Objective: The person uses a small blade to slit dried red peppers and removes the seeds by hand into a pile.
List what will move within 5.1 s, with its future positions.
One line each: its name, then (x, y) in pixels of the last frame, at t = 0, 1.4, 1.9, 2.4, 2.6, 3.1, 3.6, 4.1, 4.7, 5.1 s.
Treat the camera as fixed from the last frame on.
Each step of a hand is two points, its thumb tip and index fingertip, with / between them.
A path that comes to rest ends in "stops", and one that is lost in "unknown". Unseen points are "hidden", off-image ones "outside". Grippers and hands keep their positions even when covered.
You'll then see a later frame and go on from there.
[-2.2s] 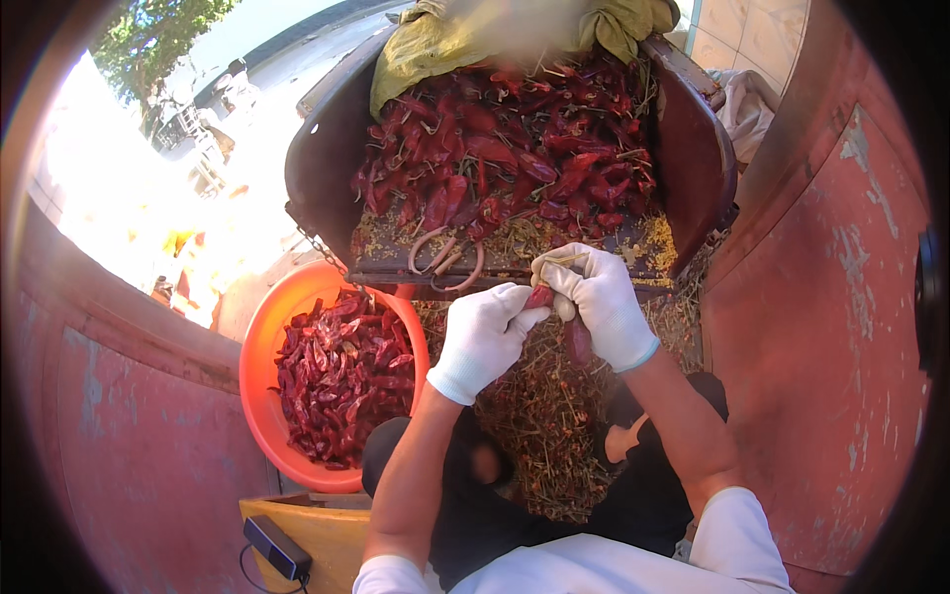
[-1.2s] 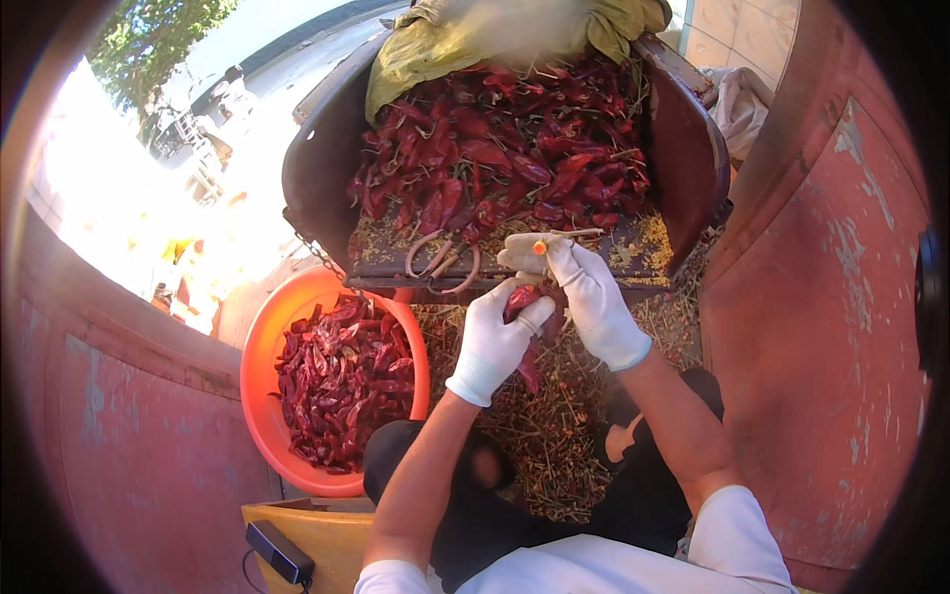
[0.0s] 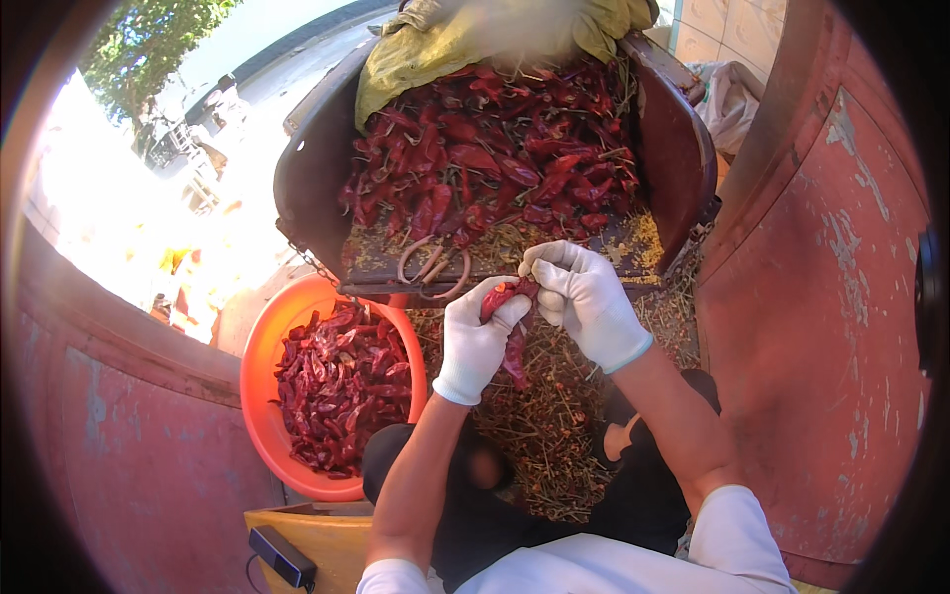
bunch of dried red peppers: (509, 321) (475, 321) (476, 328) (467, 317) (454, 304) (475, 302) (396, 314) hidden hidden hidden
long dried red pepper: hidden hidden hidden (500, 207) (497, 229) (492, 271) (517, 296) (531, 293) (510, 303) (511, 311)
left hand: (527, 301)/(522, 285) (471, 274)/(484, 280) (495, 276)/(493, 293) (484, 273)/(485, 271) (477, 267)/(459, 242) (501, 282)/(494, 260) (424, 300)/(407, 288) (443, 270)/(445, 251) (491, 290)/(492, 281) (468, 281)/(484, 282)
right hand: (538, 262)/(530, 261) (582, 223)/(587, 220) (505, 230)/(493, 199) (501, 217)/(512, 194) (502, 241)/(513, 221) (508, 275)/(501, 241) (517, 263)/(507, 261) (527, 255)/(511, 258) (505, 289)/(495, 270) (502, 283)/(487, 278)

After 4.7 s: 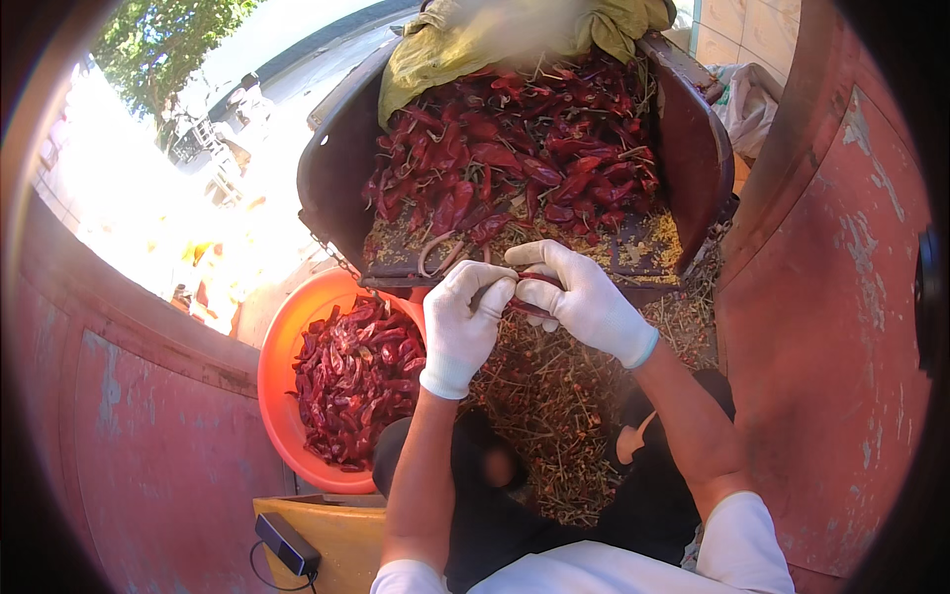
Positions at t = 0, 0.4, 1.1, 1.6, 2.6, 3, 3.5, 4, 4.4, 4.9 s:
long dried red pepper: (527, 297) (528, 305) (526, 312) (485, 321) (531, 264) (566, 301) (585, 298) (584, 297) (576, 294) (583, 298)
small dried red pepper: hidden hidden hidden hidden hidden hidden (477, 218) (493, 217) (549, 251) hidden
left hand: (508, 283)/(509, 275) (485, 274)/(501, 275) (497, 281)/(515, 289) (376, 273)/(386, 265) (513, 274)/(509, 264) (487, 259)/(500, 255) (470, 228)/(462, 220) (487, 224)/(487, 225) (539, 267)/(532, 258) (435, 220)/(423, 206)
right hand: (521, 282)/(513, 264) (519, 276)/(504, 271) (523, 303)/(527, 298) (506, 329)/(497, 307) (536, 274)/(528, 239) (541, 270)/(535, 261) (564, 254)/(548, 248) (555, 255)/(553, 249) (536, 265)/(554, 225) (557, 250)/(554, 255)

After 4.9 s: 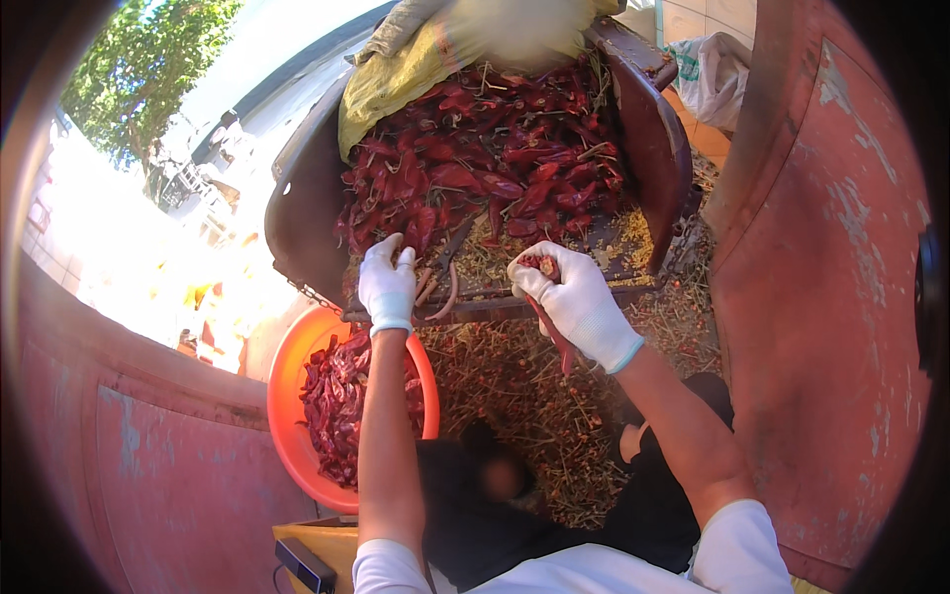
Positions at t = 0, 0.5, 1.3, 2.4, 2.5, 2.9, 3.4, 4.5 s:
long dried red pepper: (549, 315) (551, 323) (561, 316) (512, 379) (540, 353) (542, 340) (548, 307) (543, 340)
dried red pepper with stem: hidden hidden hidden (439, 224) (439, 224) (437, 221) (493, 255) (517, 335)
left hand: (408, 248)/(397, 236) (417, 248)/(411, 239) (503, 308)/(515, 297) (395, 249)/(408, 247) (403, 247)/(421, 258) (440, 238)/(421, 232) (492, 282)/(481, 253) (498, 298)/(499, 292)
right hand: (516, 271)/(517, 275) (512, 283)/(518, 284) (526, 274)/(515, 285) (504, 394)/(497, 379) (506, 355)/(500, 341) (497, 320)/(494, 317) (515, 262)/(515, 248) (500, 335)/(501, 319)

